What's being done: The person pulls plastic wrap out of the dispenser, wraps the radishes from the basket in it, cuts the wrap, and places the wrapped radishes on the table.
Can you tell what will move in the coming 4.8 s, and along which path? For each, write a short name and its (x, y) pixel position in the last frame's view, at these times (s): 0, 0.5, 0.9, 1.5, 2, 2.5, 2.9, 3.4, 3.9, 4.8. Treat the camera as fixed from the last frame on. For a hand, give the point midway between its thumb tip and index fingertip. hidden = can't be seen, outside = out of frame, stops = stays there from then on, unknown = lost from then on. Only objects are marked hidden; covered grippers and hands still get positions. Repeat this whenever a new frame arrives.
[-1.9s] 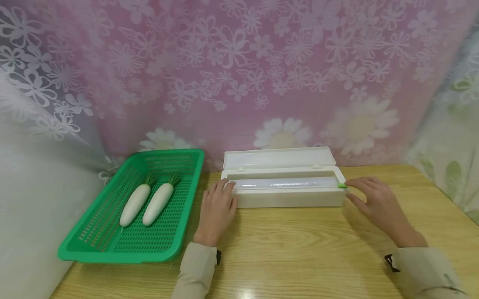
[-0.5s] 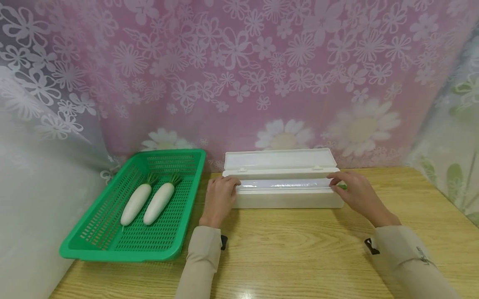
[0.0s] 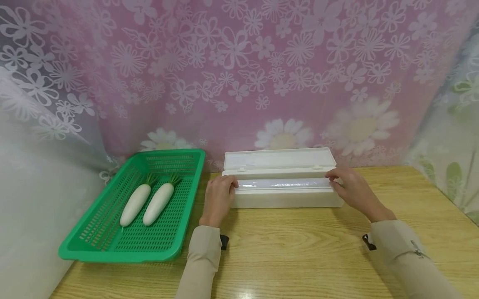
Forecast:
clear plastic wrap sheet: hidden (277, 185) (277, 184) (278, 181) (279, 177) (279, 175) (280, 176) (281, 174) (281, 174) (282, 168)
left hand: (240, 185) (241, 185) (241, 185) (239, 182) (242, 178) (240, 171) (242, 172) (241, 167) (241, 164) (240, 152)
right hand: (331, 181) (323, 181) (324, 183) (327, 179) (327, 175) (327, 170) (330, 177) (332, 166) (332, 166) (334, 153)

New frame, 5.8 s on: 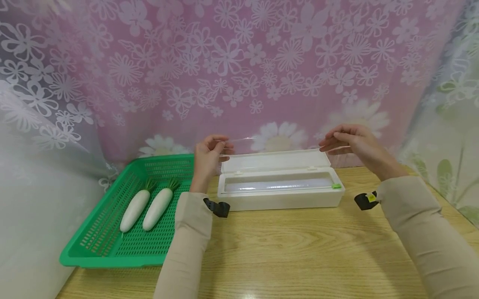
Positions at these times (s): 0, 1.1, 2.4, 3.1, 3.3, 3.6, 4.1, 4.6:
clear plastic wrap sheet: (277, 162) (277, 150) (288, 202) (287, 236) (286, 238) (285, 238) (287, 239) (287, 241)
left hand: (233, 140) (226, 120) (232, 209) (243, 265) (246, 272) (244, 279) (247, 280) (245, 284)
right hand: (330, 135) (338, 113) (370, 197) (351, 257) (346, 263) (344, 273) (350, 275) (353, 275)

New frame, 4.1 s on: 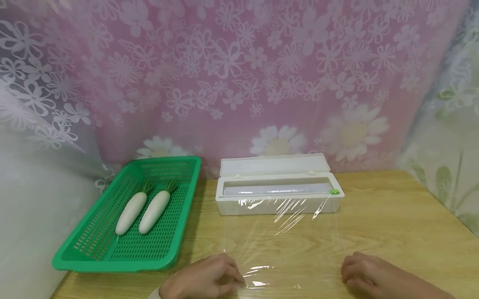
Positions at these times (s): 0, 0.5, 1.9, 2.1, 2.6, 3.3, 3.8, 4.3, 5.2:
left hand: (245, 286) (242, 290) (198, 218) (191, 206) (177, 188) (169, 191) (168, 195) (164, 197) (166, 201)
right hand: (349, 282) (353, 282) (340, 267) (341, 268) (336, 262) stops

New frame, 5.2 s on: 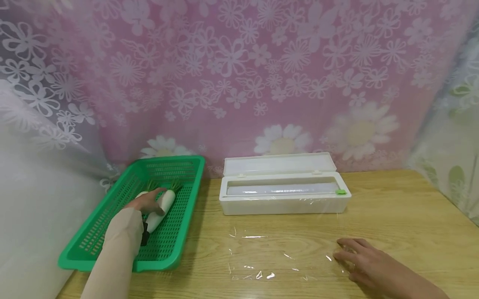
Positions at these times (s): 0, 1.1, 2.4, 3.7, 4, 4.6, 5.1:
white radish with green top: (160, 209) (166, 201) (177, 199) (220, 195) (229, 197) (247, 202) (259, 208)
left hand: (170, 200) (177, 190) (190, 185) (225, 187) (236, 191) (253, 199) (265, 208)

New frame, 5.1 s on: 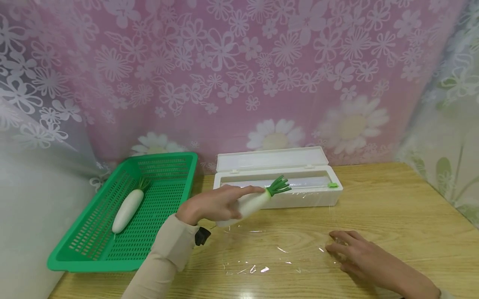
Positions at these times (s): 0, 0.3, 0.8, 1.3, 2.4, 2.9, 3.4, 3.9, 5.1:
white radish with green top: (248, 204) (257, 211) (267, 218) (278, 228) (280, 242) (281, 243) (281, 241) (284, 244) (283, 245)
left hand: (258, 204) (265, 211) (275, 217) (286, 229) (290, 242) (291, 243) (291, 242) (293, 245) (239, 266)
right hand: (338, 259) (338, 259) (338, 258) (338, 259) (338, 258) (342, 258) (348, 258) (349, 259) (357, 267)

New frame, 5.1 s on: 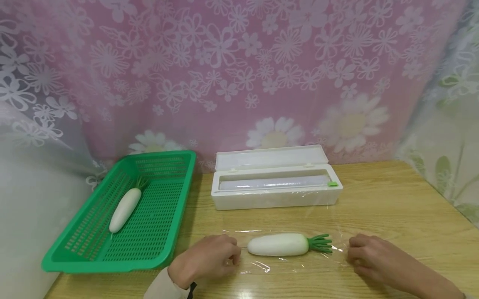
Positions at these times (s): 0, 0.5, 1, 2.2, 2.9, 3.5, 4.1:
white radish with green top: (283, 244) (283, 244) (283, 244) (282, 243) (281, 236) (280, 231) (281, 231)
clear plastic wrap sheet: (283, 233) (284, 232) (286, 230) (281, 228) (281, 223) stops
left hand: (238, 266) (239, 270) (235, 252) (234, 243) (233, 238) (241, 234) (252, 232)
right hand: (356, 267) (358, 265) (358, 249) (348, 234) (342, 233) (341, 229) (324, 230)

